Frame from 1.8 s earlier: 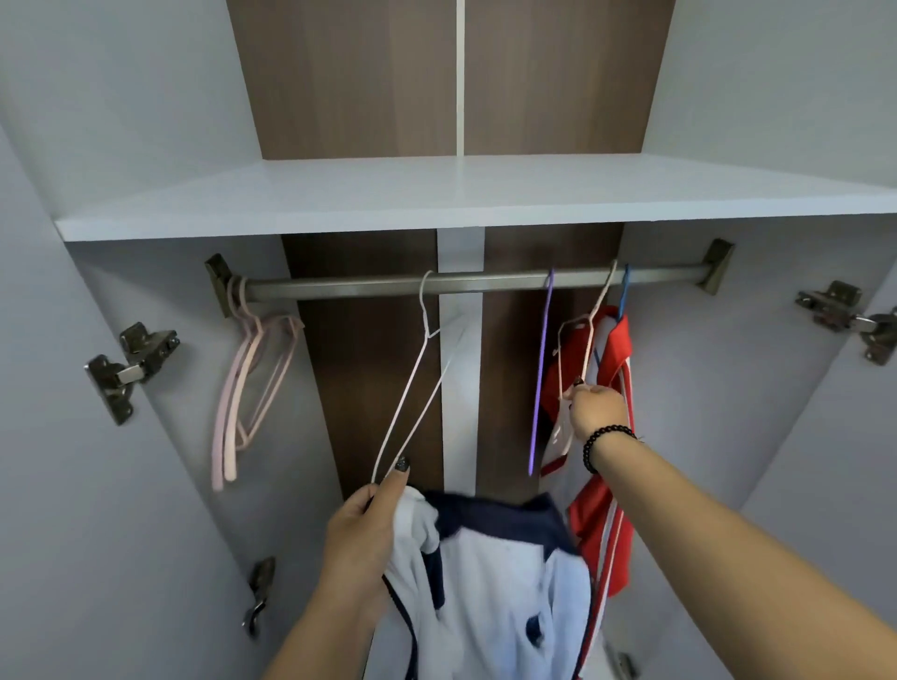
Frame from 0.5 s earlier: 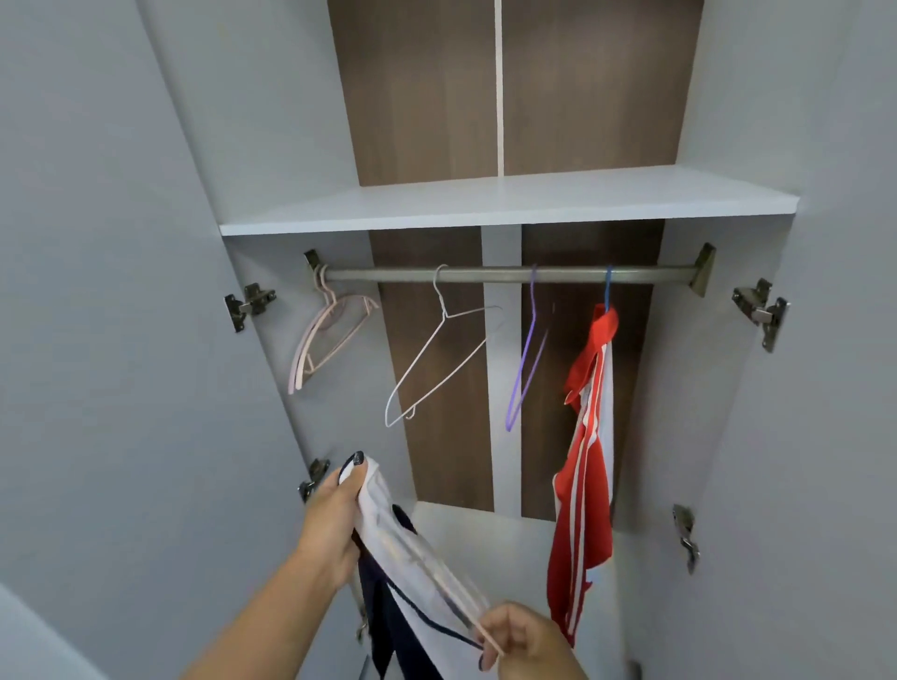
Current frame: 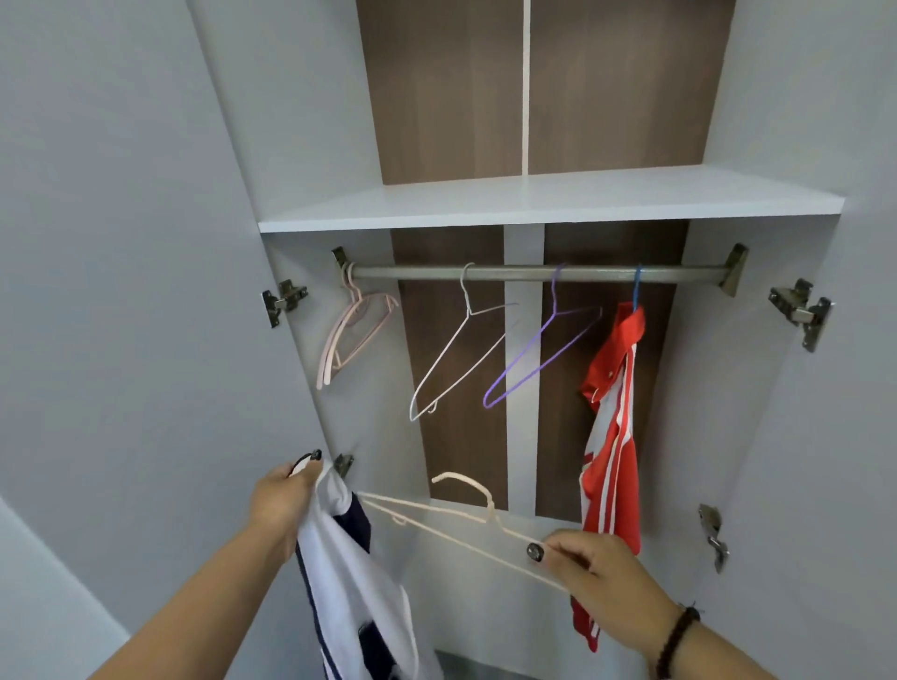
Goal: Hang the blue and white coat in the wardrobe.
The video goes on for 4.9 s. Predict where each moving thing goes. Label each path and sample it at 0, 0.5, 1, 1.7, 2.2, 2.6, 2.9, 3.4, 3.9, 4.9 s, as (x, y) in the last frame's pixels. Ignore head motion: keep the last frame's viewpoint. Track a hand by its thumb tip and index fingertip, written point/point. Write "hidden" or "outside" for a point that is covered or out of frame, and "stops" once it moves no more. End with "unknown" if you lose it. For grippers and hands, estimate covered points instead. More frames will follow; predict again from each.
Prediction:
navy blue and white zip jacket: (350, 589) (264, 610) (270, 590) (284, 564) (286, 567) (267, 583) (274, 607) (342, 624) (380, 607) (510, 559)
cream plastic hanger: (484, 533) (445, 546) (375, 535) (404, 477) (392, 436) (323, 418) (282, 474) (333, 546) (385, 522) (508, 453)
left hand: (322, 460)/(322, 465) (258, 487)/(260, 484) (269, 453)/(292, 455) (343, 444)/(342, 447) (344, 416)/(306, 444) (273, 415)/(246, 454) (223, 470)/(182, 507) (264, 538)/(216, 548) (334, 533)/(298, 556) (456, 471)/(433, 497)
right hand: (526, 547)/(532, 572) (493, 522)/(498, 530) (415, 504)/(426, 526) (455, 462)/(446, 468) (420, 553)/(404, 543) (373, 566)/(368, 570) (455, 560)/(447, 567) (507, 552)/(517, 568) (428, 494)/(443, 517) (538, 454)/(513, 443)

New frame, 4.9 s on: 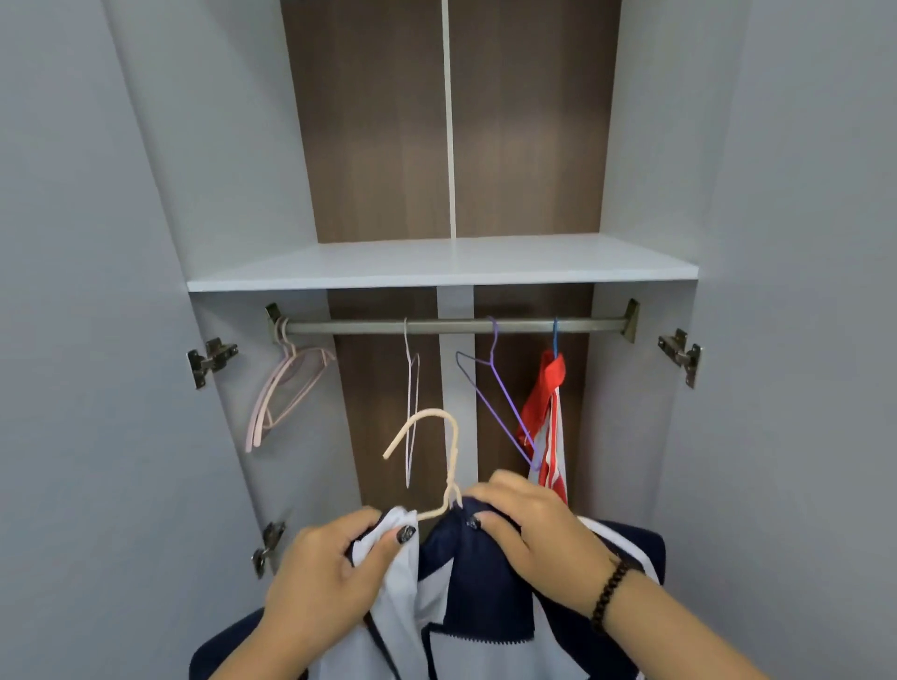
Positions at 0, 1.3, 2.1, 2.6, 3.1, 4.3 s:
navy blue and white zip jacket: (455, 610) (533, 482) (471, 488) (444, 455) (472, 454) (512, 439)
cream plastic hanger: (448, 502) (572, 426) (515, 431) (482, 396) (496, 380) (511, 350)
thin white wire hanger: (411, 400) (411, 400) (359, 379) (340, 398) stops
purple wire hanger: (496, 395) (490, 387) (377, 404) (364, 409) stops
left hand: (400, 524)/(377, 555) (515, 393)/(514, 407) (373, 413)/(380, 407) (411, 391)/(411, 396) (486, 413)/(490, 422) (485, 434)/(483, 428)
right hand: (477, 501)/(453, 492) (583, 462)/(580, 462) (538, 469)/(531, 463) (504, 427)/(495, 425) (511, 411)/(501, 410) (524, 375)/(521, 375)

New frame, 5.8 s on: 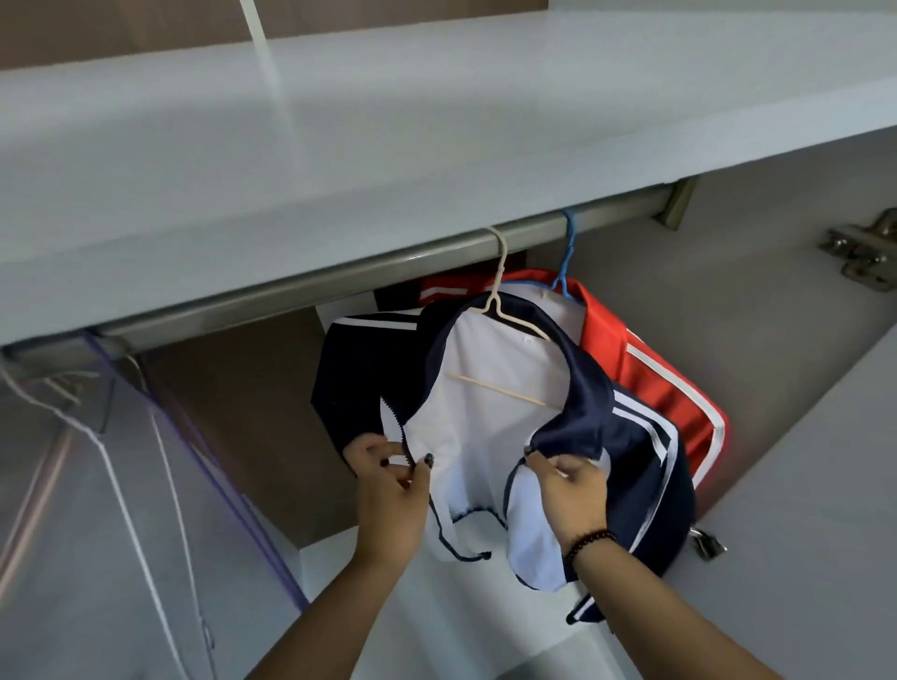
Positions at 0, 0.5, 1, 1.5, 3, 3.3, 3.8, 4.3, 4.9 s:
navy blue and white zip jacket: (498, 442) (487, 487) (502, 503) (477, 493) (469, 539) (480, 545) (547, 605) (569, 635) outside
left hand: (422, 461)/(400, 443) (471, 517)/(467, 479) (439, 497)/(436, 515) (455, 527)/(442, 556) outside/(419, 676) outside outside outside outside
right hand: (528, 451)/(545, 481) (475, 459)/(487, 480) (575, 454)/(595, 411) (605, 406)/(595, 390) (437, 604)/(441, 628) (429, 633)/(424, 639) outside outside outside

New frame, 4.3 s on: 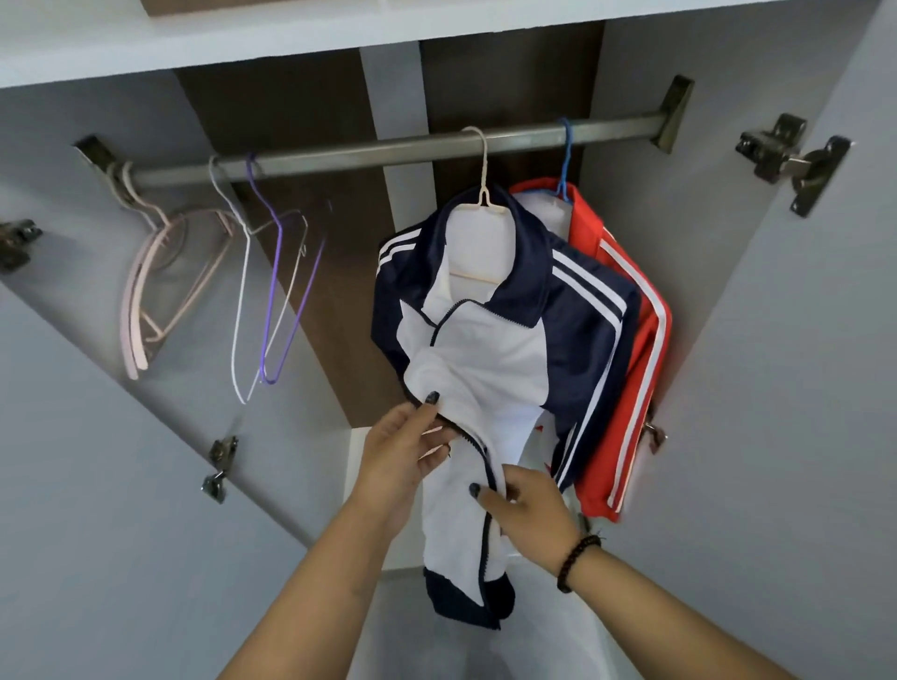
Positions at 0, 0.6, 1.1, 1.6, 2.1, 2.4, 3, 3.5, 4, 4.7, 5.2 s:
navy blue and white zip jacket: (484, 379) (427, 394) (384, 427) (391, 425) (363, 444) (352, 444) (355, 428) (369, 421) (367, 422) (349, 422) (349, 423)
left hand: (439, 402)/(442, 409) (402, 584)/(418, 614) (328, 577)/(334, 574) (344, 556)/(368, 559) (269, 582)/(314, 573) (250, 566)/(286, 557) (289, 569)/(304, 537) (294, 548)/(323, 510) (305, 539)/(322, 503) (270, 555)/(291, 513) (259, 554)/(277, 513)
right hand: (472, 487)/(499, 515) (413, 468)/(425, 502) (420, 528)/(420, 544) (400, 581)/(341, 609) (317, 597)/(312, 590) (323, 591)/(317, 567) (338, 602)/(339, 559) (347, 578)/(355, 536) (325, 580)/(337, 541) (297, 587)/(313, 548) (302, 570)/(318, 540)

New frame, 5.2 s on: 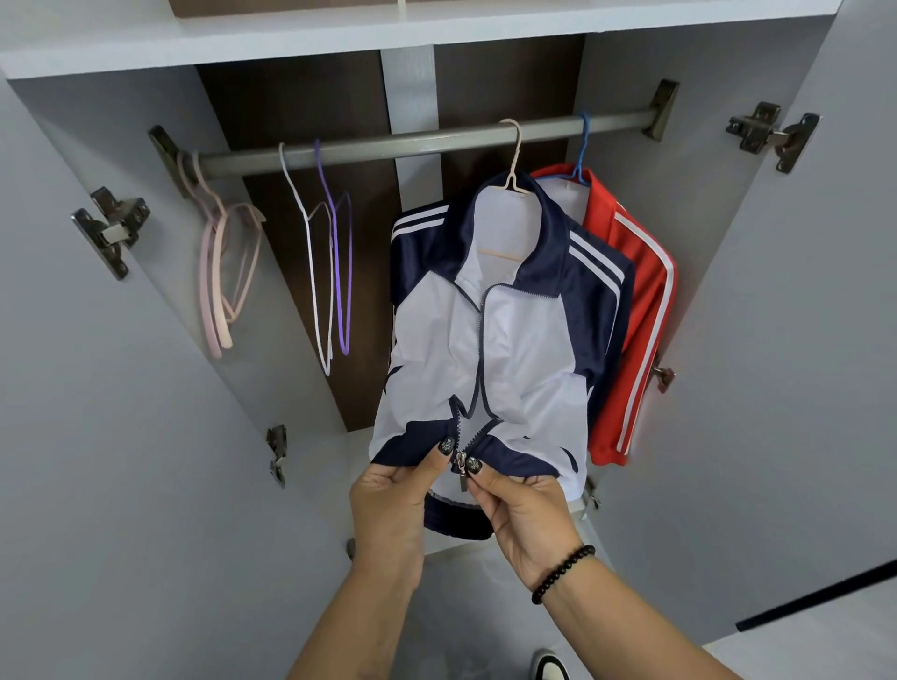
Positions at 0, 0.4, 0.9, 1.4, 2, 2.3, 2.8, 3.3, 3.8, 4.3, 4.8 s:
left hand: (446, 451)/(437, 428) (430, 452)/(423, 433) (428, 447)/(420, 426) (442, 448)/(430, 427) (461, 469)/(453, 445) (469, 463)/(466, 444) (469, 464)/(471, 450) (438, 509)/(435, 492) (422, 472)/(415, 460) (399, 513)/(402, 546) (425, 445)/(418, 445)
right hand: (470, 468)/(470, 449) (462, 461)/(462, 445) (446, 473)/(447, 451) (456, 479)/(459, 458) (476, 474)/(479, 457) (489, 467)/(486, 453) (490, 475)/(495, 505) (516, 415)/(523, 422) (424, 468)/(433, 485) (445, 430)/(452, 438) (435, 352)/(440, 357)

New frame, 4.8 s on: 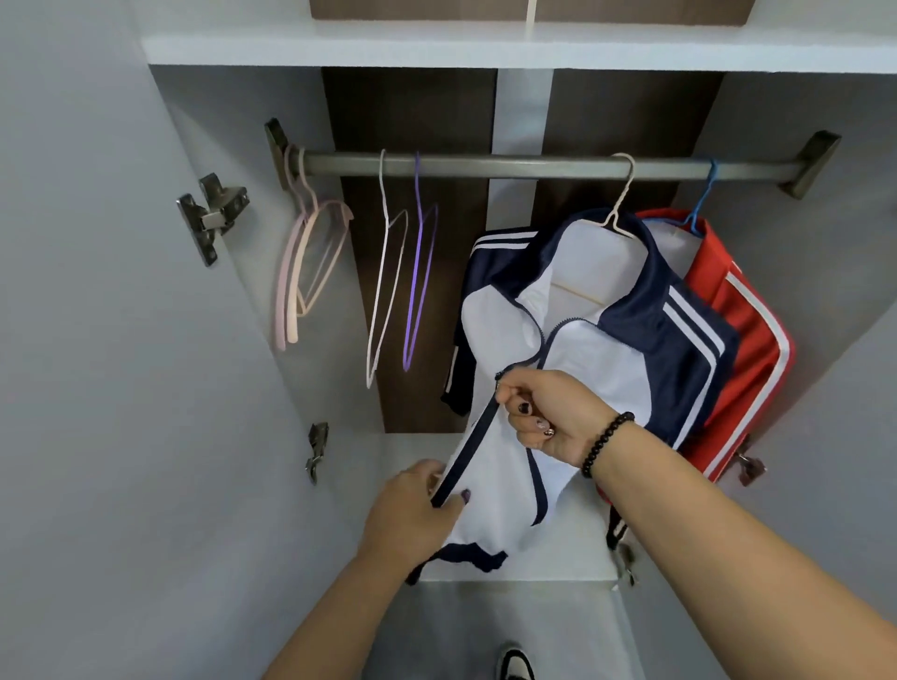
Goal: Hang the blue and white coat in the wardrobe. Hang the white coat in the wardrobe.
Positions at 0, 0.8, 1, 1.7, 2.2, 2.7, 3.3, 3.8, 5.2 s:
left hand: (466, 489)/(459, 486) (507, 428)/(505, 438) (504, 437)/(493, 451) (546, 337)/(551, 339) (552, 355)/(562, 348) (577, 445)/(592, 451) outside outside unknown
right hand: (499, 393)/(503, 402) (564, 307)/(568, 312) (560, 293)/(563, 300) (562, 322)/(558, 330) (582, 398)/(583, 398) (637, 497)/(638, 481) outside outside unknown

